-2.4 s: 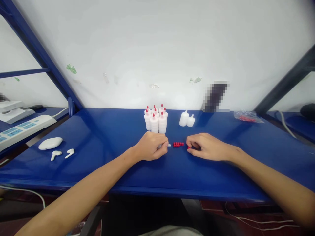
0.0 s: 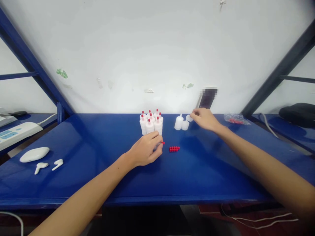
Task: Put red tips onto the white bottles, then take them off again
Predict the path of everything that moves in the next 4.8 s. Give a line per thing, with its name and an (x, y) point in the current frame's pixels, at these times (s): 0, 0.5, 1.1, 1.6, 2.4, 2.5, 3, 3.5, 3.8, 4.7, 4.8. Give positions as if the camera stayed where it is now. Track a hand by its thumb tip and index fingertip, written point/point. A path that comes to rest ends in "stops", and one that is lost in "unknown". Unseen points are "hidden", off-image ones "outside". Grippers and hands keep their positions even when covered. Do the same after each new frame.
white nozzle cap: hidden hidden (167, 148) (158, 146) (160, 147) (160, 147) (161, 149) (163, 151) (165, 149) (188, 118) (188, 118)
red tip: (164, 143) (166, 142) (173, 144) (187, 150) (181, 150) stops
left hand: (161, 145)/(161, 147) (162, 144)/(165, 146) (168, 147)/(169, 146) (162, 145)/(159, 147) (164, 148)/(161, 150) (164, 148)/(161, 150) (165, 149)/(163, 150) (167, 152)/(164, 153) (169, 150)/(170, 146) (150, 128)/(152, 121) (152, 128)/(152, 122)
right hand: (191, 115)/(194, 120) (188, 119)/(193, 123) (173, 141)/(183, 149) (187, 151)/(193, 152) (181, 153)/(185, 155) (181, 153)/(184, 155) (182, 153)/(185, 153) (181, 152)/(186, 152) (174, 144)/(179, 147) (194, 115)/(194, 117) (193, 115)/(193, 118)

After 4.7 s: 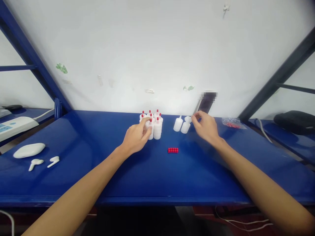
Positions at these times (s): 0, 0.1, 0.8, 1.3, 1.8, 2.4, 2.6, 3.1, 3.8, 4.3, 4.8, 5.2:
white nozzle cap: (149, 125) (149, 125) (157, 137) (160, 139) (160, 140) (163, 146) (165, 147) (156, 140) (155, 140) (156, 143) (164, 146) (177, 130)
red tip: (151, 120) (150, 121) (158, 132) (164, 135) (165, 136) (170, 143) (170, 146) (172, 153) stops
left hand: (150, 127)/(152, 121) (151, 128)/(152, 122) (159, 143)/(158, 136) (160, 145)/(164, 137) (164, 144)/(164, 138) (167, 150)/(165, 148) (168, 149)/(165, 146) (161, 143)/(161, 139) (159, 143)/(159, 139) (160, 146)/(160, 141) (167, 153)/(168, 142) (157, 136)/(155, 141)
right hand: (193, 116)/(193, 119) (192, 117)/(192, 119) (190, 120)/(189, 122) (179, 128)/(175, 131) (177, 133)/(179, 130) (170, 144)/(172, 147) (171, 143)/(176, 148) (172, 156)/(175, 158) (170, 157)/(179, 154) (169, 155)/(183, 155) (172, 145)/(173, 147) (182, 129)/(182, 131)

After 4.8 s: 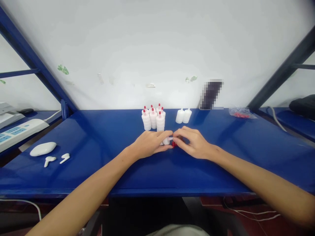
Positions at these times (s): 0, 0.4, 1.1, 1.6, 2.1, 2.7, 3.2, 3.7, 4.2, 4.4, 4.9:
white nozzle cap: (167, 140) (180, 124) (179, 124) (178, 125) (178, 125) (178, 125) (178, 125) hidden hidden hidden hidden
white nozzle cap: hidden (156, 130) (164, 138) (167, 136) (160, 137) (161, 138) (162, 140) (171, 134) (180, 123) (177, 122) (178, 122)
red tip: hidden (160, 127) (172, 135) (176, 145) (181, 155) (176, 147) stops
red tip: hidden hidden hidden hidden hidden hidden hidden (167, 138) (168, 140) (167, 140) (171, 132)
left hand: (171, 147)/(170, 136) (159, 131)/(158, 135) (169, 140)/(168, 136) (168, 137)/(169, 133) (164, 138)/(165, 134) (166, 140)/(166, 136) (167, 143)/(167, 139) (170, 142)/(172, 125) (164, 141)/(164, 145) (163, 143)/(164, 145) (168, 139)/(169, 133)
right hand: (175, 139)/(176, 141) (185, 123)/(185, 125) (174, 134)/(176, 134) (184, 124)/(189, 135) (184, 157)/(188, 158) (181, 148)/(185, 146) (180, 146)/(182, 146) (179, 131)/(181, 136) (185, 118)/(185, 121) (183, 118)/(183, 121) (177, 128)/(179, 126)

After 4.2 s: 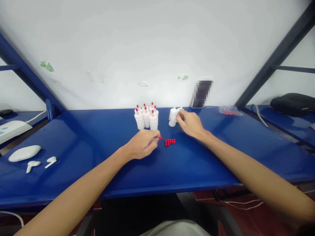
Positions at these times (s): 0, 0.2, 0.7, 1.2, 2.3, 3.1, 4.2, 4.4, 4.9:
white nozzle cap: (155, 139) (152, 139) (156, 135) (160, 141) (158, 145) (151, 140) (161, 133) (177, 116) (170, 119)
red tip: (160, 138) (160, 139) (163, 131) (166, 136) (172, 148) (169, 146) stops
left hand: (157, 139)/(157, 144) (155, 142)/(156, 144) (160, 138)/(162, 131) (163, 142)/(163, 141) (163, 146)/(156, 147) (156, 141)/(150, 144) (164, 139)/(165, 121) (158, 133)/(160, 130) (153, 141)/(153, 146)
right hand: (177, 116)/(177, 119) (176, 117)/(175, 120) (169, 127)/(172, 125) (165, 139)/(170, 142) (173, 150)/(181, 143) (171, 149)/(171, 141) (166, 128)/(168, 132) (177, 113)/(176, 115) (172, 115)/(172, 116)

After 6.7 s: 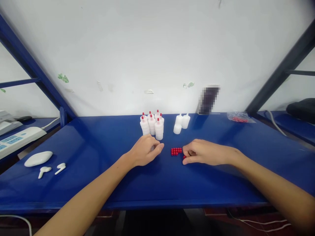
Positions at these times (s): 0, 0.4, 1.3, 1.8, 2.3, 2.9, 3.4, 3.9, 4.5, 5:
white nozzle cap: (156, 147) (158, 151) (163, 142) (184, 121) (179, 122) (179, 125) stops
white nozzle cap: hidden hidden hidden (157, 140) (159, 139) (164, 144) (163, 147) (162, 148) (164, 150) (165, 151)
red tip: (184, 157) (184, 157) (179, 154) (179, 154) (179, 154) hidden hidden hidden hidden hidden
red tip: hidden hidden hidden (161, 137) (164, 137) (176, 148) (187, 157) (184, 154) stops
left hand: (163, 144)/(155, 156) (158, 147)/(154, 155) (165, 145)/(165, 146) (166, 142)/(165, 130) (165, 141)/(165, 140) (167, 145)/(173, 140) (170, 147)/(166, 151) (169, 147)/(166, 149) (172, 153)/(166, 153) (174, 156)/(167, 153)
right hand: (183, 163)/(195, 162) (186, 159)/(192, 152) (178, 148)/(184, 148) (185, 122)/(188, 127) (182, 117)/(185, 120) (180, 139)/(192, 145) (187, 160)/(195, 160) (185, 155)/(189, 157) (188, 152)/(189, 154) (184, 152)/(188, 153)

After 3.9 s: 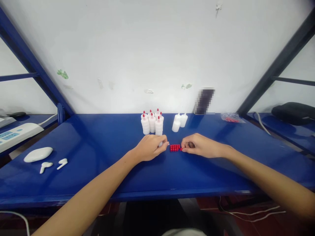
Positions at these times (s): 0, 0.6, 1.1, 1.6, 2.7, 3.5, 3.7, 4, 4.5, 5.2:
white nozzle cap: (161, 144) (163, 146) (164, 147) (161, 140) (178, 118) hidden hidden hidden hidden hidden
stack of white nozzle caps: (159, 127) (159, 127) (159, 127) (159, 127) (157, 128) (159, 135) (160, 137) (161, 140) (162, 144) (162, 143)
short stack of white nozzle caps: hidden hidden hidden hidden (176, 125) (176, 126) (177, 125) (177, 125) (186, 126) (190, 122)
red tip: (158, 117) (158, 117) (158, 117) (158, 117) (157, 120) (164, 129) (165, 130) (166, 133) (169, 140) (170, 138)
left hand: (168, 143)/(165, 146) (171, 149)/(164, 149) (172, 151)/(166, 149) (167, 142)/(166, 131) (162, 133)/(159, 130) (164, 136)/(166, 128) (164, 137)/(166, 130) (166, 140)/(165, 138) (169, 148)/(169, 142) (168, 146)/(167, 140)
right hand: (183, 151)/(186, 153) (185, 148)/(186, 150) (182, 148)/(185, 149) (169, 140)/(169, 145) (182, 120)/(186, 125) (177, 133)/(171, 128) (180, 132)/(175, 129) (179, 125)/(183, 122) (188, 124)/(190, 122) (183, 125)/(187, 126)

